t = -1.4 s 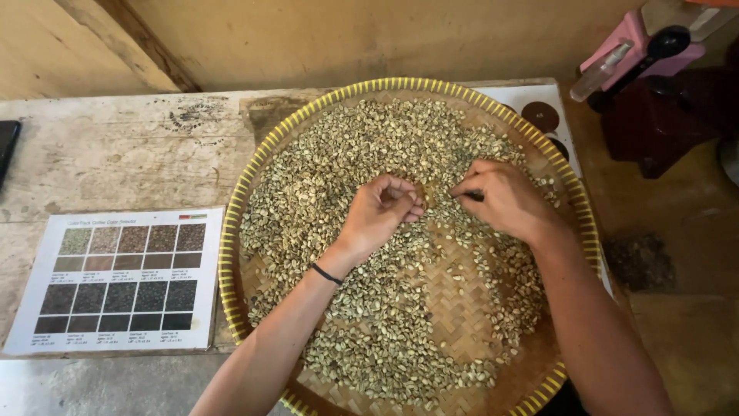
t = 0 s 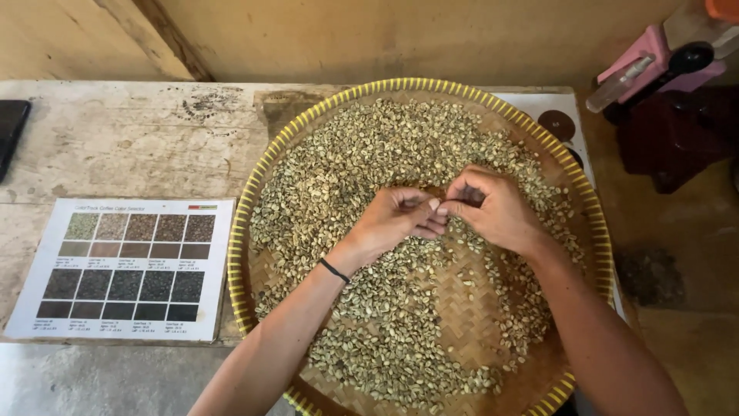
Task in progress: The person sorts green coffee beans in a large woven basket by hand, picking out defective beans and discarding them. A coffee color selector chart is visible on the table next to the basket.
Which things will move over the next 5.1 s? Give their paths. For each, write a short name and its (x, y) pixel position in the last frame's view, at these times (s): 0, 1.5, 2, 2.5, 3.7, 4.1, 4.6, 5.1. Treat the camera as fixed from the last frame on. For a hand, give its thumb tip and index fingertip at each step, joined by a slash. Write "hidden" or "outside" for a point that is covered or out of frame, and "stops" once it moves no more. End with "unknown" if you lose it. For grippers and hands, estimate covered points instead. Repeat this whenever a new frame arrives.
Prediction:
left hand: (440, 207)/(448, 209) (404, 178)/(403, 186) (405, 178)/(404, 186) (410, 183)/(410, 190) (413, 184)/(415, 185) (415, 183)/(421, 182) (391, 171)/(429, 188) (376, 167)/(385, 183)
right hand: (444, 208)/(451, 200) (453, 183)/(443, 174) (457, 184)/(448, 175) (449, 185)/(447, 178) (451, 194)/(457, 191) (446, 186)/(442, 187) (423, 196)/(414, 192) (457, 183)/(453, 176)

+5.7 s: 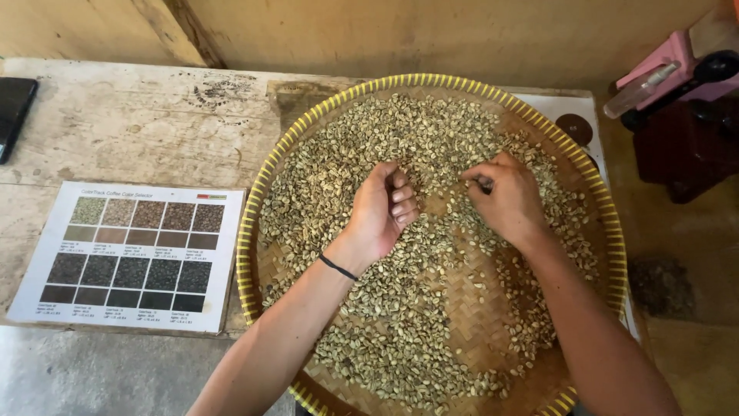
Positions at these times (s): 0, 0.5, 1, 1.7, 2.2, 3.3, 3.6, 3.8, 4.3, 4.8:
left hand: (391, 164)/(396, 181) (388, 162)/(395, 180) (386, 162)/(391, 179) (386, 163)/(392, 180) (385, 161)/(391, 177) (400, 168)/(409, 186) (394, 158)/(388, 184) (377, 147)/(372, 175) (358, 142)/(353, 170) (331, 134)/(330, 158)
right hand: (478, 186)/(467, 180) (458, 191)/(459, 184) (457, 203)/(458, 197) (452, 212)/(446, 206) (431, 208)/(433, 199) (452, 206)/(445, 204) (436, 247)/(439, 245) (436, 243)/(442, 245) (442, 214)/(438, 213) (419, 234)/(413, 229)

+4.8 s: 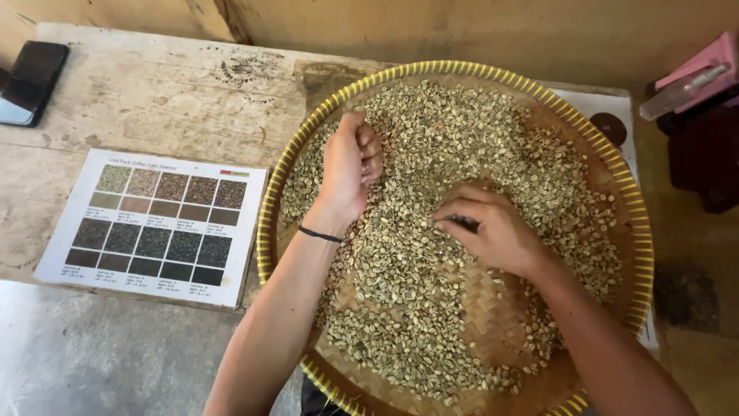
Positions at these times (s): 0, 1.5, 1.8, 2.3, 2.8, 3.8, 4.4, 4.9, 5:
handful of defective coffee beans: hidden hidden hidden hidden hidden hidden (378, 159) (418, 179) (418, 179)
left hand: (362, 116)/(360, 140) (426, 162)/(441, 177) (426, 160)/(437, 177) (380, 125)/(374, 156) (354, 120)/(351, 150) (342, 118)/(346, 143) (366, 121)/(381, 138) (396, 130)/(445, 147) (396, 131)/(448, 148)
right hand: (442, 224)/(436, 219) (438, 194)/(437, 188) (437, 195)/(431, 187) (443, 195)/(436, 193) (487, 165)/(494, 137) (425, 141)/(423, 136) (443, 149)/(442, 144) (449, 172)/(447, 166) (450, 173)/(448, 166)

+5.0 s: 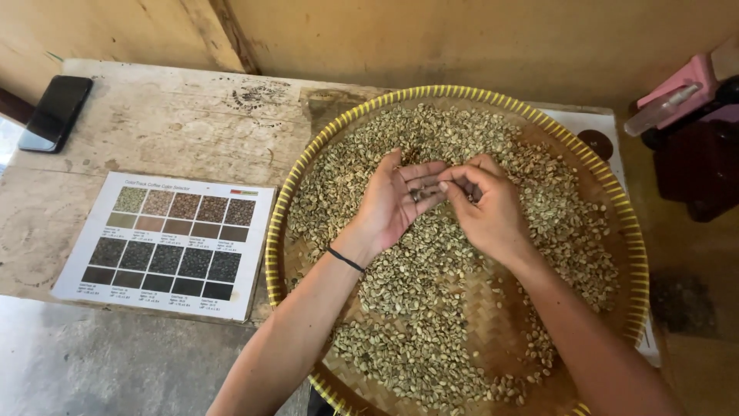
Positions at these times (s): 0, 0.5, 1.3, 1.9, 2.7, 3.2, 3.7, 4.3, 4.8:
left hand: (395, 149)/(444, 165) (396, 152)/(445, 167) (319, 131)/(320, 153) (332, 131)/(333, 152) (347, 133)/(344, 155) (307, 129)/(314, 148) (327, 132)/(329, 151) (339, 135)/(341, 156) (408, 165)/(414, 176)
right hand: (447, 187)/(445, 181) (453, 181)/(443, 179) (381, 280)/(350, 256) (470, 176)/(461, 162) (422, 272)/(423, 271) (386, 269)/(367, 255) (389, 229)/(382, 185) (479, 190)/(469, 181) (491, 171)/(482, 168)

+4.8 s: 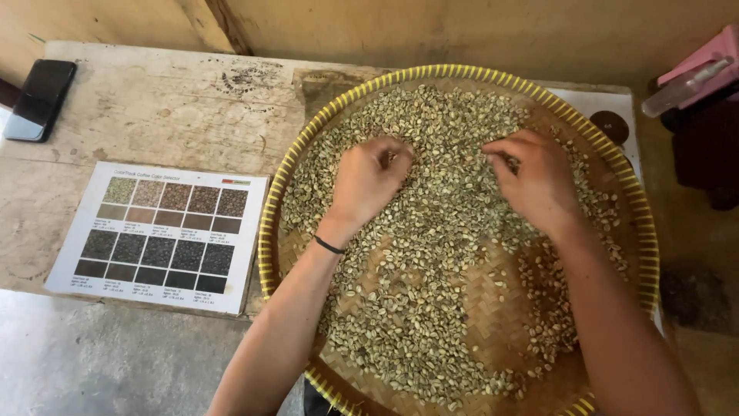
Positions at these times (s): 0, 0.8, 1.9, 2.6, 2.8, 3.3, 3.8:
left hand: (409, 153)/(415, 164) (408, 186)/(409, 181) (418, 192)/(420, 184) (422, 181)/(419, 181) (426, 186)/(422, 185) (425, 185)/(417, 185) (499, 167)/(494, 161)
right hand: (498, 158)/(488, 154) (500, 182)/(489, 175) (481, 189)/(473, 174) (493, 177)/(485, 175) (480, 184)/(472, 184) (474, 184)/(472, 183) (493, 162)/(467, 160)

